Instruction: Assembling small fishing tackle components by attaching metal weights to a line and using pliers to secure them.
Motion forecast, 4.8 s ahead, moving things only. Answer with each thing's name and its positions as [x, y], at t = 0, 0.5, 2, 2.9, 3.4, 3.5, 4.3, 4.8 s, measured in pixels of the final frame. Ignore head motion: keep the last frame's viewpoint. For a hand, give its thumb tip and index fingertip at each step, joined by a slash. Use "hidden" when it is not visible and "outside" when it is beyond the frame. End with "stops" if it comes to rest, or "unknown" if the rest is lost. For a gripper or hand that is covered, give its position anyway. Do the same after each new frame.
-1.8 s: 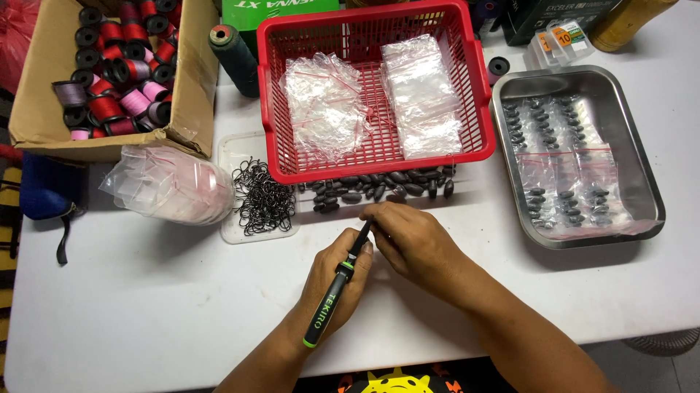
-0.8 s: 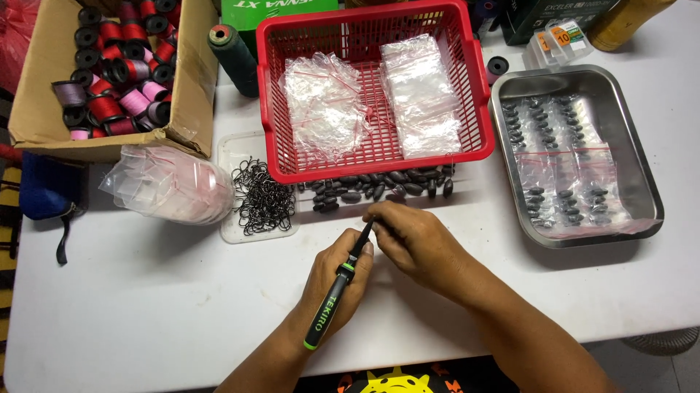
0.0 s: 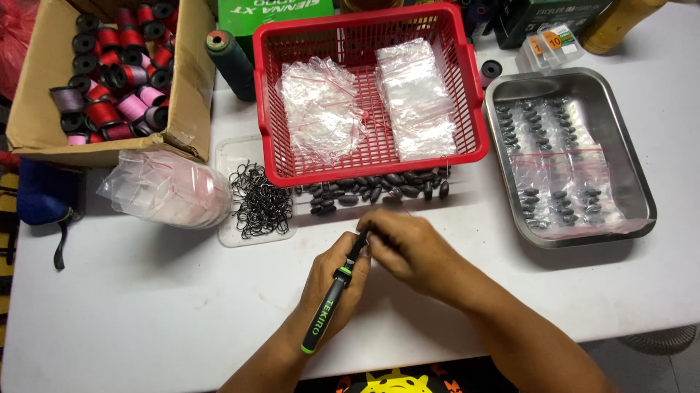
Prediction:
dark oval lead sinker: [365, 229] [366, 227] [367, 231] [436, 169] [434, 169] [434, 169] [433, 177] [413, 190]
right hand: [371, 236]/[364, 233] [370, 239]/[370, 239] [370, 240]/[364, 234] [438, 173]/[441, 160] [438, 173]/[431, 153] [438, 174]/[432, 152] [437, 178]/[433, 169] [414, 195]/[409, 185]

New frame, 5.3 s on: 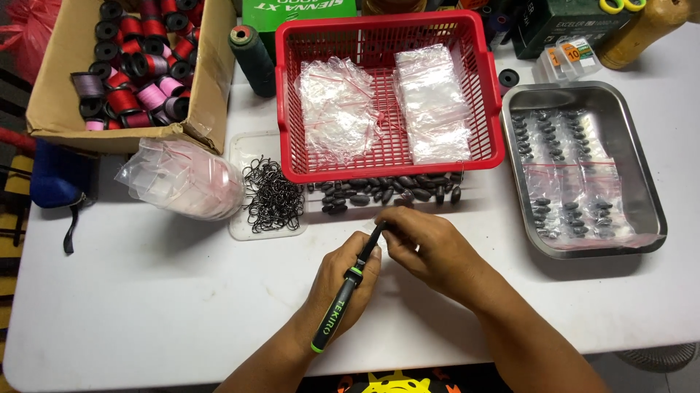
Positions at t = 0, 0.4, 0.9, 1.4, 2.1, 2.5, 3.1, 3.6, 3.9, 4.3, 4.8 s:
dark oval lead sinker: [383, 225] [386, 221] [387, 223] [388, 222] [386, 220] [386, 228] [387, 228] [438, 198] [441, 197] stops
right hand: [386, 237]/[377, 226] [387, 234]/[377, 222] [386, 240]/[378, 225] [387, 238]/[380, 225] [388, 236]/[383, 228] [386, 240]/[380, 227] [388, 240]/[381, 228] [441, 206]/[439, 193] [445, 204]/[447, 193] [448, 199]/[436, 185] [447, 201]/[444, 190]

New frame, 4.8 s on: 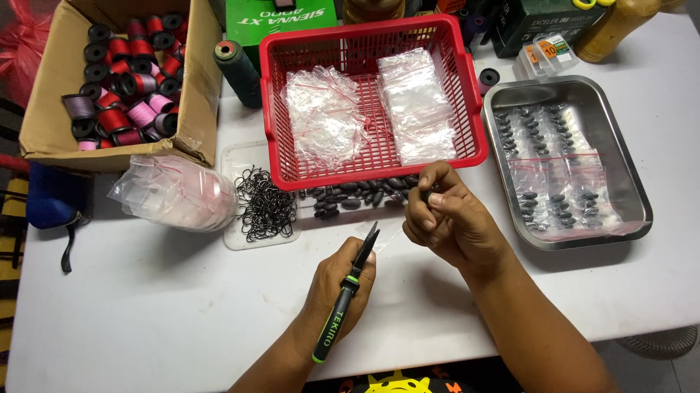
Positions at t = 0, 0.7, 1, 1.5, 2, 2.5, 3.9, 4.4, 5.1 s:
black and green needle-nose pliers: [349, 286] [349, 287] [349, 287] [350, 288] [340, 299] [242, 314] [238, 304] stops
dark oval lead sinker: [428, 196] [427, 194] [428, 196] [431, 198] [431, 194] [450, 177] [402, 204] stops
left hand: [373, 256]/[368, 265] [373, 257]/[366, 267] [373, 257]/[367, 267] [373, 257]/[367, 266] [342, 284]/[346, 276] [237, 312]/[244, 285] [409, 221]/[406, 193] [405, 210]/[401, 195] [400, 209]/[395, 203]
right hand: [430, 200]/[427, 190] [429, 195]/[423, 189] [432, 196]/[423, 192] [434, 198]/[427, 197] [435, 197]/[431, 190] [452, 183]/[447, 165] [413, 202]/[404, 196] [436, 164]/[457, 150] [472, 160]/[464, 161]

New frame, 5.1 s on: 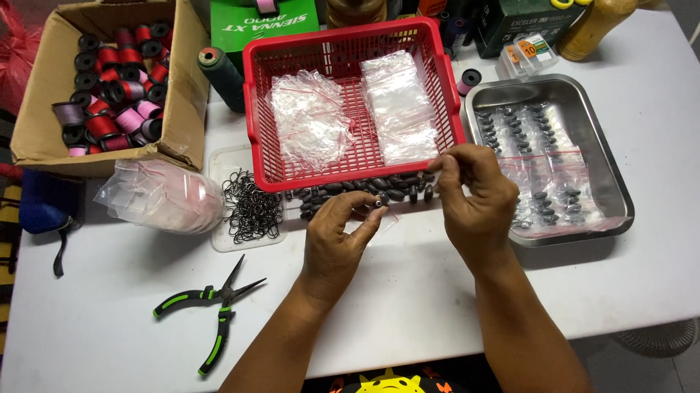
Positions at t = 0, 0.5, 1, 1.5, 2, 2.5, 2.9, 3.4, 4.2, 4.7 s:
thin metal wire: [423, 175] [399, 190] [416, 180] [397, 194] [388, 198] [399, 196] [399, 221] [401, 220] [454, 177] [431, 152]
left hand: [380, 208]/[375, 202] [378, 207]/[373, 202] [377, 200]/[373, 194] [358, 197]/[367, 193] [360, 199]/[369, 195] [387, 213]/[390, 207] [379, 205]/[392, 207] [382, 207]/[390, 203] [382, 207]/[378, 199] [380, 205]/[387, 197]
right hand: [446, 158]/[439, 160] [412, 185]/[404, 184] [433, 172]/[423, 171] [412, 193]/[402, 190] [404, 197]/[392, 193] [406, 179]/[399, 177] [393, 184]/[385, 191] [395, 181]/[394, 197] [480, 141]/[470, 165] [442, 135]/[450, 159]

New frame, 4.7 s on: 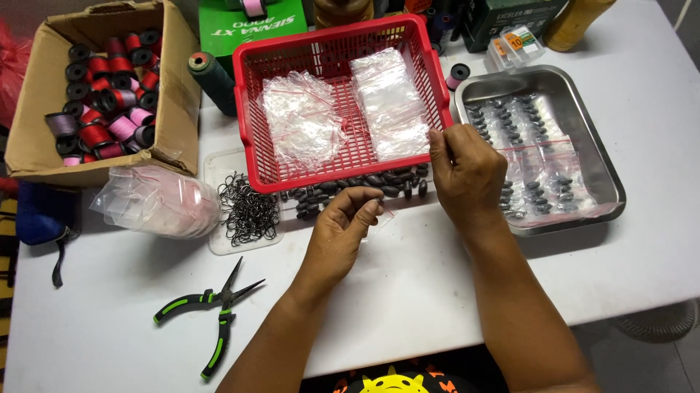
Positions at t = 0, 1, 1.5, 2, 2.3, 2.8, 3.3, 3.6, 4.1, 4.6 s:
dark oval lead sinker: [377, 202] [369, 200] [371, 204] [366, 203] [364, 205] [362, 206] [367, 208] stops
thin metal wire: [423, 147] [411, 170] [393, 192] hidden hidden hidden hidden hidden hidden hidden
left hand: [375, 201]/[382, 194] [371, 202]/[365, 193] [381, 208]/[365, 196] [370, 206]/[360, 199] [368, 207]/[358, 207] [366, 205]/[356, 212] [372, 211]/[360, 210] [372, 211]/[360, 209] [372, 210]/[360, 209] [376, 210]/[366, 201]
right hand: [433, 130]/[442, 154] [413, 151]/[435, 178] [395, 178]/[404, 190] [368, 207]/[371, 206] [367, 208]/[369, 209] [365, 209]/[367, 208] [375, 208]/[378, 211] [372, 209]/[375, 208] [365, 210]/[366, 210] [375, 210]/[378, 207]

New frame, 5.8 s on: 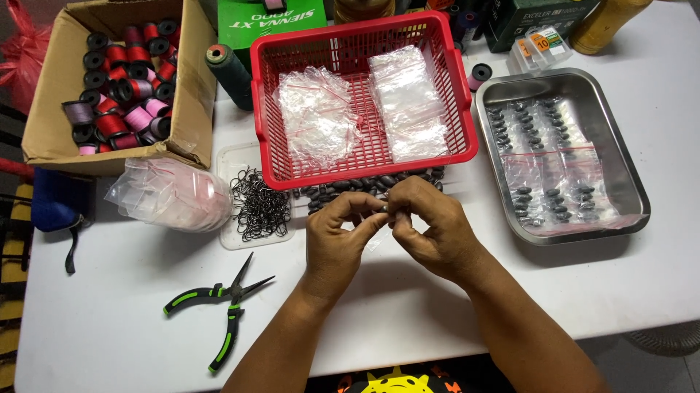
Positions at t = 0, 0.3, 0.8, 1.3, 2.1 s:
dark oval lead sinker: [386, 210] [383, 200] [383, 196] [392, 205] hidden
thin metal wire: hidden [402, 198] hidden hidden [422, 181]
left hand: [391, 213]/[383, 205] [386, 205]/[380, 197] [377, 197]/[379, 188] [393, 206]/[390, 199] [379, 227]/[373, 204]
right hand: [399, 210]/[385, 211] [414, 195]/[421, 195] [389, 208]/[382, 191] [416, 191]/[416, 180] [441, 175]/[448, 168]

